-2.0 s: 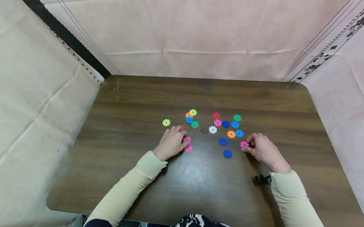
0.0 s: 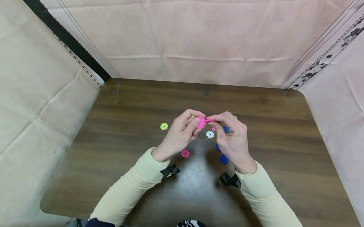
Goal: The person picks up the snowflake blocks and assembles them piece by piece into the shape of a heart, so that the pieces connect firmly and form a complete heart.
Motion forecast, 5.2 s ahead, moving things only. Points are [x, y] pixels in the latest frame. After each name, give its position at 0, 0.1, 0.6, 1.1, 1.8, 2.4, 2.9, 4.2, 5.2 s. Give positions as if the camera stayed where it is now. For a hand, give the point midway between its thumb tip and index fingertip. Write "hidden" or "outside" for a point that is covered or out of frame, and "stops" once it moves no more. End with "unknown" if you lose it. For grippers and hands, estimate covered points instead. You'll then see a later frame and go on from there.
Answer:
pink snowflake block: [200, 122] [200, 122] [202, 124] [198, 114] [193, 115] [195, 117] [200, 123] [203, 125] [195, 116]
pink snowflake block: [209, 120] [209, 120] [208, 122] [207, 117] [198, 120] [198, 125] [199, 131] [203, 132] [204, 116]
orange snowflake block: [230, 134] hidden hidden hidden [227, 139] [221, 124] [208, 120] [209, 121] [195, 107]
left hand: [202, 120] [202, 120] [203, 121] [200, 116] [193, 115] [195, 115] [200, 120] [204, 120] [193, 115]
right hand: [207, 121] [206, 121] [206, 122] [211, 121] [228, 140] [219, 126] [207, 122] [209, 122] [215, 143]

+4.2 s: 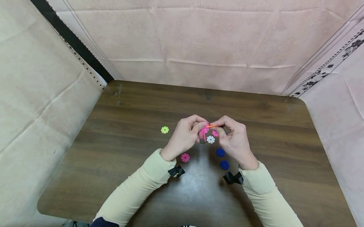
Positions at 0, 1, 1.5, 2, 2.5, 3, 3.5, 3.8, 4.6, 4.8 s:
pink snowflake block: [205, 130] [197, 120] [196, 118] [199, 122] [203, 126] [205, 128] [206, 129] [207, 129] [197, 137] [191, 133]
pink snowflake block: [204, 136] [206, 121] [204, 116] [204, 119] [208, 123] [211, 125] [212, 127] [212, 128] [204, 133] [197, 128]
orange snowflake block: [211, 126] [197, 111] [193, 110] [192, 119] [196, 122] [199, 124] [199, 125] [199, 125] [190, 127] [182, 124]
dark blue snowflake block: [220, 153] [220, 153] [221, 150] [221, 133] [224, 123] [222, 124] [221, 125] [218, 126] [211, 130] [203, 125]
left hand: [206, 124] [195, 119] [195, 113] [198, 121] [202, 123] [205, 125] [205, 127] [205, 127] [206, 127] [200, 123]
right hand: [211, 127] [216, 147] [221, 151] [219, 135] [223, 120] [220, 119] [218, 120] [215, 121] [213, 124] [210, 142]

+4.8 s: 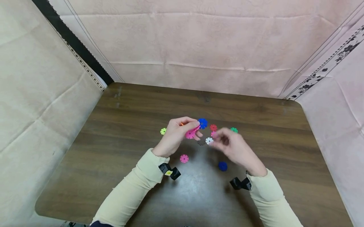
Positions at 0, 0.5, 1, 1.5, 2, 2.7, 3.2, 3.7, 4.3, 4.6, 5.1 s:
orange snowflake block: [182, 125] hidden hidden hidden hidden hidden [188, 139] [184, 138] [185, 138] [185, 138] [187, 139]
dark blue snowflake block: [202, 124] [198, 120] [195, 122] [197, 122] [199, 123] [200, 123] [198, 125] [194, 124] [194, 124] [195, 125] [197, 126]
dark blue snowflake block: [223, 166] [222, 163] [223, 163] [208, 133] [206, 128] [206, 127] [204, 126] [200, 125] [201, 125] [201, 125] [203, 127]
light blue snowflake block: hidden [236, 146] [236, 146] hidden hidden hidden hidden [235, 145] [229, 147] [224, 142] [215, 130]
left hand: [199, 124] [194, 118] [192, 118] [193, 120] [197, 120] [198, 121] [199, 123] [195, 120] [196, 120] [196, 120] [198, 122]
right hand: [209, 142] [219, 166] [221, 167] [207, 134] [205, 131] [204, 130] [210, 128] [234, 147] [231, 147] [224, 142] [215, 128]

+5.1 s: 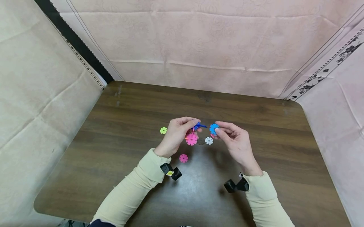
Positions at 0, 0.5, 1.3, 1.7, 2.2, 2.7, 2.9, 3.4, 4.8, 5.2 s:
pink snowflake block: [192, 139] [192, 140] [193, 138] [192, 138] [195, 133] [193, 116] [190, 116] [185, 116] [186, 139] [184, 139]
pink snowflake block: [193, 131] [194, 131] [196, 130] [194, 130] [195, 125] [199, 110] [197, 109] [192, 112] [186, 131] [182, 132]
orange snowflake block: [187, 139] [187, 139] [188, 138] [187, 138] [188, 132] [186, 110] [184, 109] [178, 113] [178, 140] [175, 142]
dark blue snowflake block: [197, 125] [197, 126] [199, 125] [198, 125] [198, 119] [204, 105] [203, 104] [196, 107] [185, 127] [181, 127]
dark blue snowflake block: [203, 126] [204, 126] [205, 125] [204, 125] [205, 121] [210, 112] [208, 112] [202, 114] [192, 124] [188, 125]
light blue snowflake block: [214, 129] [213, 129] [212, 126] [211, 125] [212, 122] [214, 118] [213, 118] [206, 120] [200, 124] [195, 122]
left hand: [198, 122] [199, 122] [200, 121] [199, 120] [196, 115] [194, 113] [199, 117] [196, 112] [194, 124] [191, 122]
right hand: [215, 128] [213, 128] [213, 125] [211, 126] [213, 122] [215, 120] [212, 120] [208, 121] [203, 122] [208, 129]

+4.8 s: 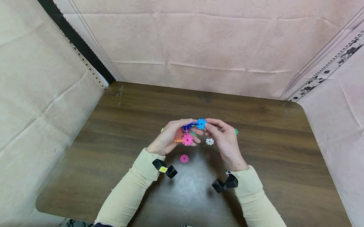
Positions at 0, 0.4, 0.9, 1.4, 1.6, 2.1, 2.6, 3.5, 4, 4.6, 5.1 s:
orange snowflake block: [179, 141] [176, 142] [177, 142] [177, 142] [176, 142] [179, 146] [178, 147] [177, 145] [178, 147] stops
light blue snowflake block: [201, 124] [196, 122] [195, 122] [193, 121] [192, 120] [194, 123] [194, 123] [194, 122] [196, 123] [198, 125] [193, 124]
white snowflake block: [210, 141] [210, 141] [209, 140] [207, 136] [204, 128] [203, 127] [202, 125] [204, 127] [203, 126] [203, 126] [200, 125]
right hand: [204, 123] [209, 129] [208, 141] [206, 137] [205, 129] [203, 129] [202, 128] [204, 129] [204, 128] [203, 130] [214, 132]

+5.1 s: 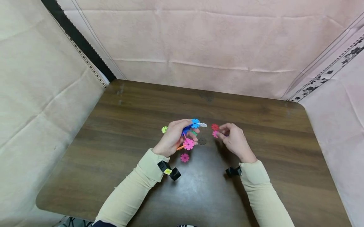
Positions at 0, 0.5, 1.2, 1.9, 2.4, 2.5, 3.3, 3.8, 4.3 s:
orange snowflake block: [180, 148] [181, 148] [180, 147] [181, 148] [182, 149] [182, 149] [184, 148] [186, 151] [187, 152]
pink snowflake block: [215, 134] [216, 133] [212, 124] [212, 124] [213, 125] [213, 126] [214, 122] [209, 119] [208, 118]
right hand: [216, 132] [215, 135] [213, 121] [211, 121] [211, 123] [211, 123] [221, 117] [232, 128] [236, 130]

